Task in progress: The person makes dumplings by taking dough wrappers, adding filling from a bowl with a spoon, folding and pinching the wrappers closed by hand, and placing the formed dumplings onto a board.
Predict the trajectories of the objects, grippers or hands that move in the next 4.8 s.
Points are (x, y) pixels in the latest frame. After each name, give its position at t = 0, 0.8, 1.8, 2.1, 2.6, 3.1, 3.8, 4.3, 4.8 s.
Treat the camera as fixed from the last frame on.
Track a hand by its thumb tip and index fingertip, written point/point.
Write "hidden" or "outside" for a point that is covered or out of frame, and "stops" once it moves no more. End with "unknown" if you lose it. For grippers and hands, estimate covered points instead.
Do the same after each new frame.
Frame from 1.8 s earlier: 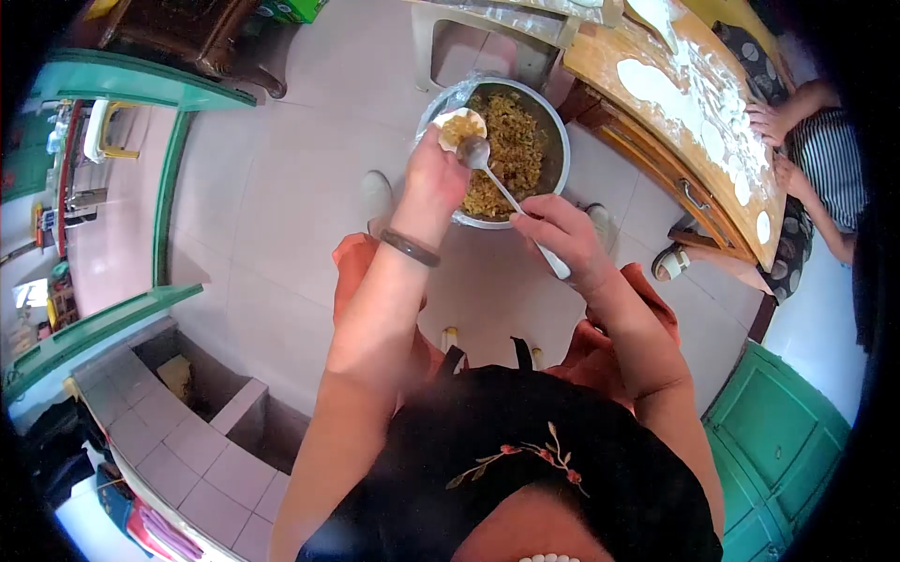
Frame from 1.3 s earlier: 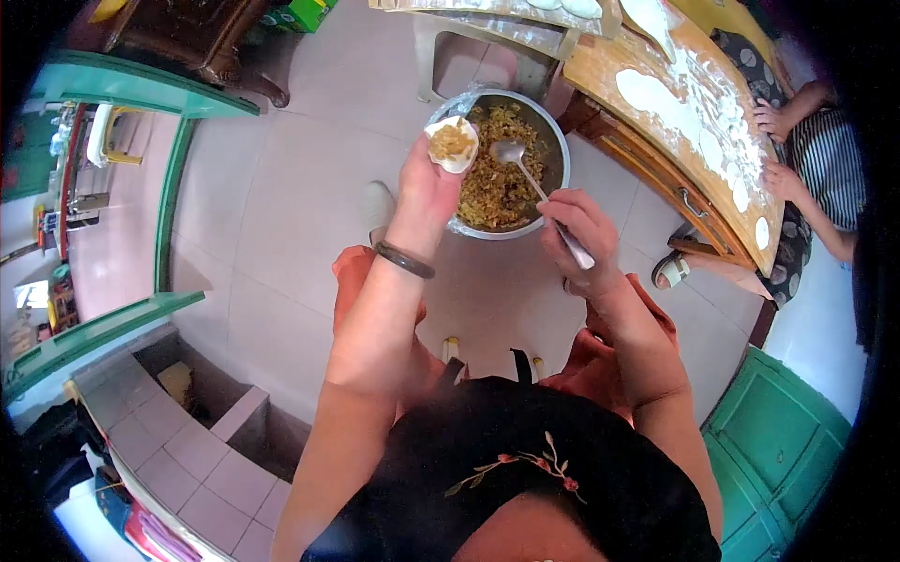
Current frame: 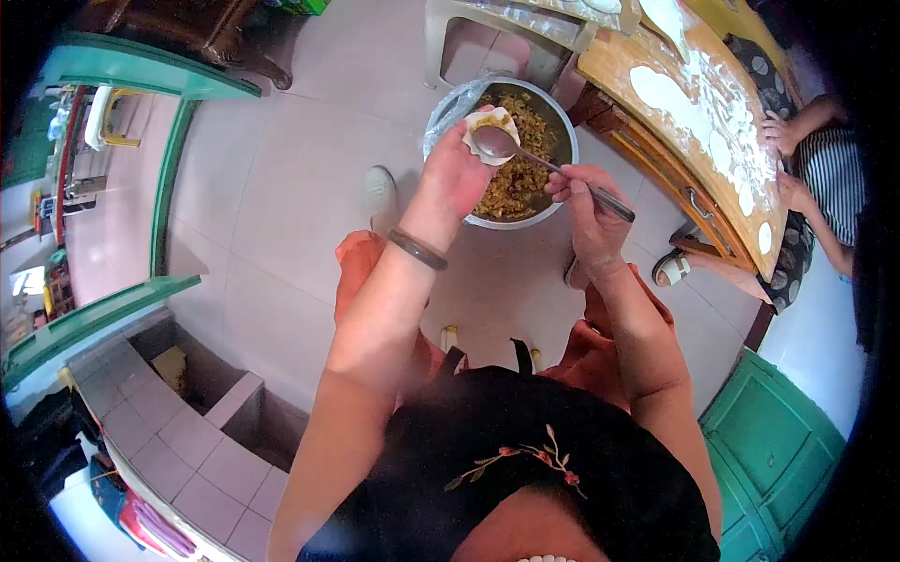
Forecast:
metal spoon: (550, 167) (557, 161) (560, 157) (559, 157) (562, 166) (559, 164) (588, 140) (551, 151) (540, 156)
round white dumpling wrapper with filling: (491, 135) (485, 136) (485, 141) (487, 141) (486, 138) (492, 141) (460, 128) (467, 137) (477, 143)
left hand: (465, 123)/(492, 109) (458, 120)/(484, 111) (460, 121)/(486, 111) (463, 122)/(491, 111) (463, 122)/(487, 110) (476, 125)/(493, 111) (426, 110)/(459, 102) (445, 120)/(468, 112) (452, 128)/(474, 118)
right hand: (575, 180)/(565, 170) (569, 185)/(567, 172) (599, 166)/(584, 156) (594, 164)/(580, 154) (588, 176)/(577, 166) (591, 166)/(577, 163) (605, 146)/(594, 142) (589, 156)/(573, 151) (567, 158)/(554, 157)

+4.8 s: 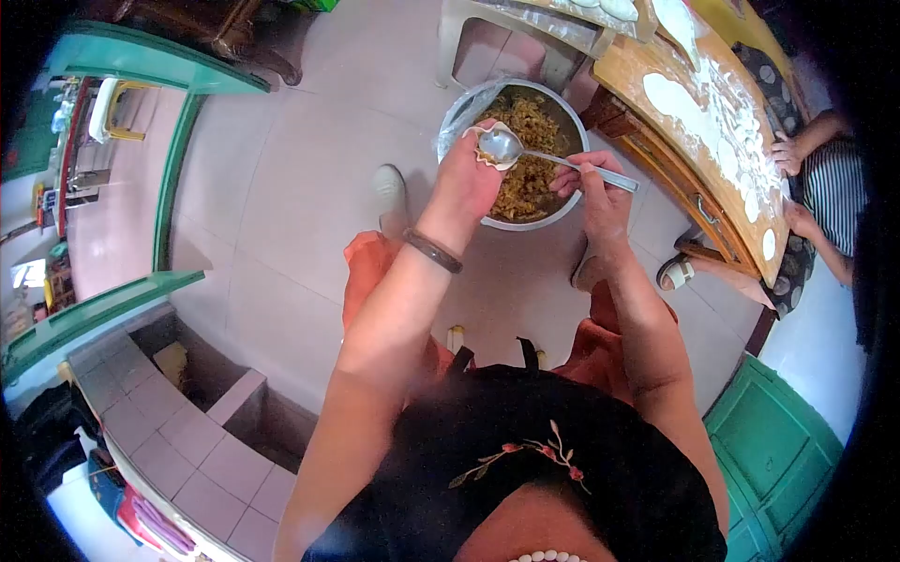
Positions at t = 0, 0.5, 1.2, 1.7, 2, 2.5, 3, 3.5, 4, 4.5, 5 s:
metal spoon: (560, 160) (593, 157) (564, 162) (573, 161) (614, 173) (539, 187) (563, 172) (577, 164) (589, 174) (595, 178) (620, 168)
round white dumpling wrapper with filling: (495, 145) (489, 140) (499, 145) (506, 150) (493, 141) (502, 144) (520, 146) (531, 159) (541, 162) (546, 169) (549, 158)
left hand: (471, 129)/(493, 120) (464, 124)/(492, 114) (473, 128)/(502, 122) (484, 131)/(515, 126) (468, 121)/(495, 118) (476, 121)/(511, 119) (524, 150)/(539, 138) (542, 168)/(546, 147) (559, 176)/(555, 137) (559, 162)/(566, 150) (534, 140)/(551, 146)
right hand: (586, 163)/(573, 161) (625, 166)/(610, 158) (589, 166)/(574, 162) (597, 155)/(585, 157) (641, 170)/(627, 172) (528, 185)/(529, 164) (537, 159)/(546, 149) (545, 158)/(553, 145) (559, 161)/(563, 152) (562, 164)/(559, 154) (597, 135)/(588, 124)

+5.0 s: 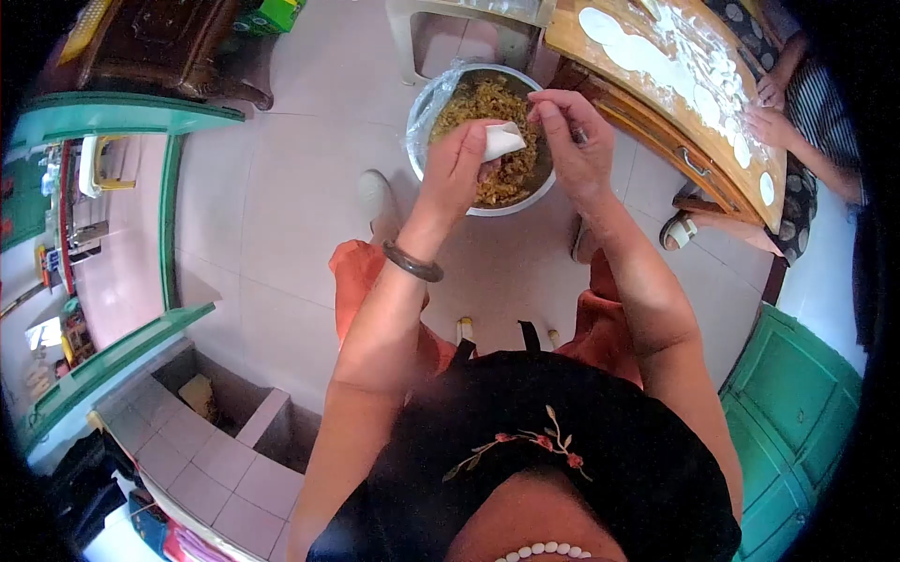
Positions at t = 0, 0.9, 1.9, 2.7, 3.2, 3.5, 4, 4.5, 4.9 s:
metal spoon: (577, 135) (549, 143) (547, 144) (548, 141) (542, 152) (545, 144) (547, 143) (536, 141) (535, 135)
left hand: (480, 125)/(503, 126) (464, 115)/(495, 120) (481, 126)/(497, 109) (480, 123)/(497, 129) (482, 124)/(494, 124) (484, 125)/(485, 96) (521, 148)/(510, 112) (481, 126)/(509, 145) (464, 117)/(501, 118)
right hand: (545, 106)/(534, 96) (506, 138)/(508, 138) (506, 141)/(514, 123) (506, 134)/(514, 122) (506, 138)/(510, 131) (507, 137)/(507, 127) (514, 129)/(509, 134) (507, 131)/(503, 134) (513, 115)/(521, 93)

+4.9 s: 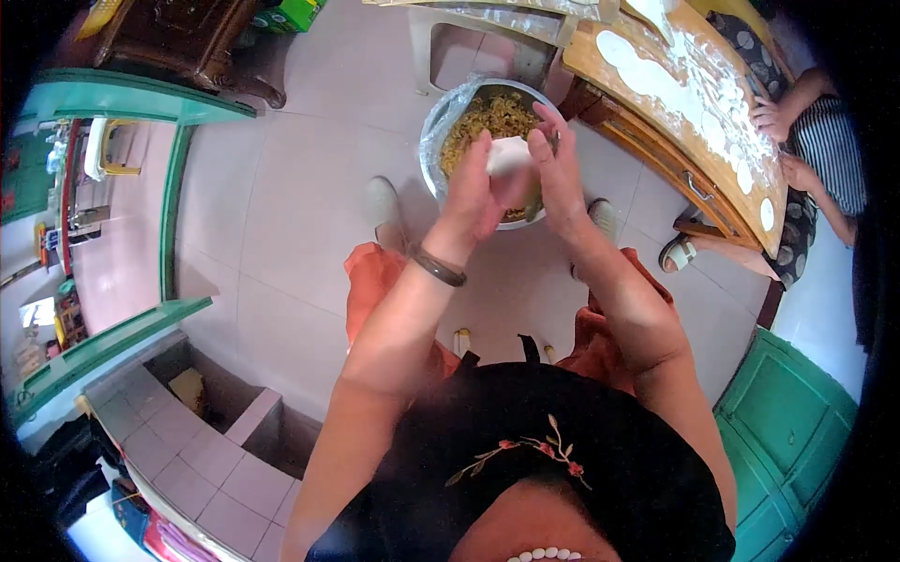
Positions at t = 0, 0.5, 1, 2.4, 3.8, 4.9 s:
metal spoon: (550, 153) (550, 145) (555, 162) (551, 157) (569, 148) (520, 160)
round white dumpling wrapper with filling: (508, 156) (521, 168) (527, 185) (507, 152) (510, 156) (490, 180)
left hand: (483, 131)/(518, 134) (505, 137)/(535, 148) (516, 160)/(540, 166) (477, 118)/(514, 115) (517, 155)/(497, 112) (500, 176)/(499, 156)
right hand: (530, 133)/(538, 111) (526, 143)/(496, 127) (531, 161)/(499, 143) (520, 142)/(519, 161) (541, 132)/(538, 133) (488, 151)/(482, 146)

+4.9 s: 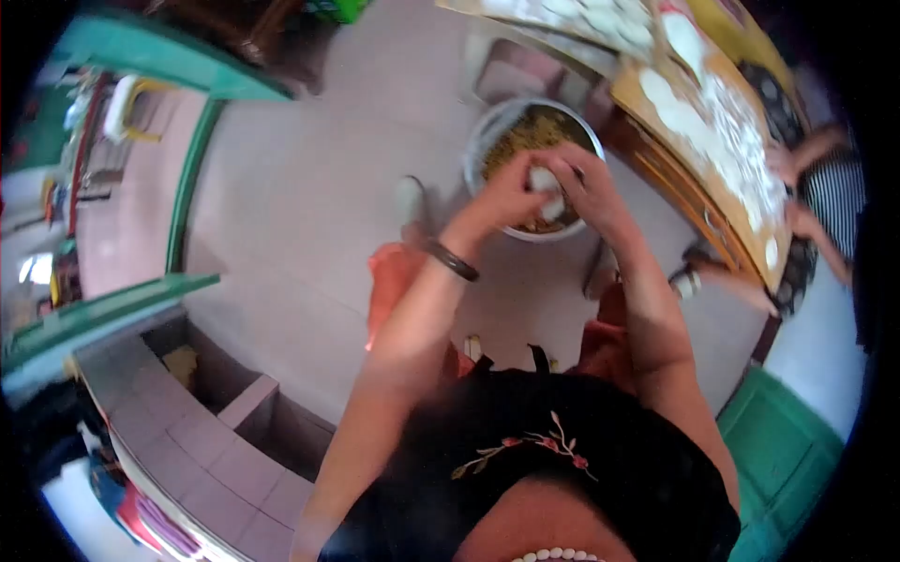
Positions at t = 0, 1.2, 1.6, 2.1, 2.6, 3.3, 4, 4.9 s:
metal spoon: (577, 176) (638, 182) (640, 170) (631, 186) (605, 187) (597, 178) (613, 160) (606, 178)
round white dumpling wrapper with filling: (546, 190) (550, 150) (549, 71) (587, 147) (577, 170) (582, 155) (590, 175) (557, 134)
left hand: (556, 187)/(554, 169) (543, 134)/(550, 131) (529, 53)/(542, 56) (572, 122)/(580, 121) (580, 148)/(584, 156) (564, 136)/(587, 152) (583, 152)/(603, 167) (557, 120)/(552, 105)
right hand: (551, 163)/(543, 158) (644, 140)/(618, 136) (636, 147)/(613, 146) (627, 147)/(607, 149) (585, 156)/(579, 157) (613, 136)/(611, 117) (596, 154)/(573, 127) (628, 137)/(607, 119)

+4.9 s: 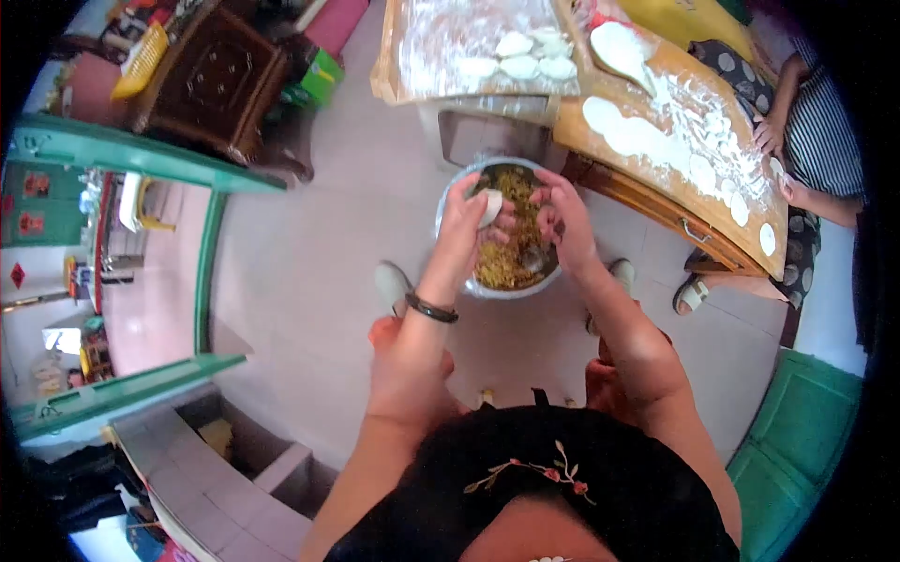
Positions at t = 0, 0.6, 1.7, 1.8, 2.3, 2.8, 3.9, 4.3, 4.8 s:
metal spoon: (546, 236) (563, 238) (591, 235) (583, 239) (575, 238) (561, 230) (559, 222) (558, 219) (518, 254)
round white dumpling wrapper with filling: (488, 208) (476, 25) (498, 48) (498, 48) (498, 48) hidden hidden hidden hidden
round white dumpling wrapper: (602, 115) (602, 115) (602, 115) (602, 115) (608, 117) hidden (474, 226) (474, 227) (488, 221)
left hand: (484, 195)/(483, 178) (487, 32)/(483, 21) (593, 105)/(602, 93) (638, 148)/(651, 133) (615, 131)/(598, 106) (626, 166)/(630, 164) (458, 211)/(478, 199) (455, 217)/(469, 210) (465, 211)/(485, 199)
right hand: (558, 190)/(539, 175) (560, 206)/(543, 197) (606, 195)/(579, 194) (617, 201)/(591, 194) (598, 208)/(569, 208) (583, 206)/(567, 214) (574, 216)/(564, 217) (581, 213)/(566, 216) (523, 270)/(519, 254)

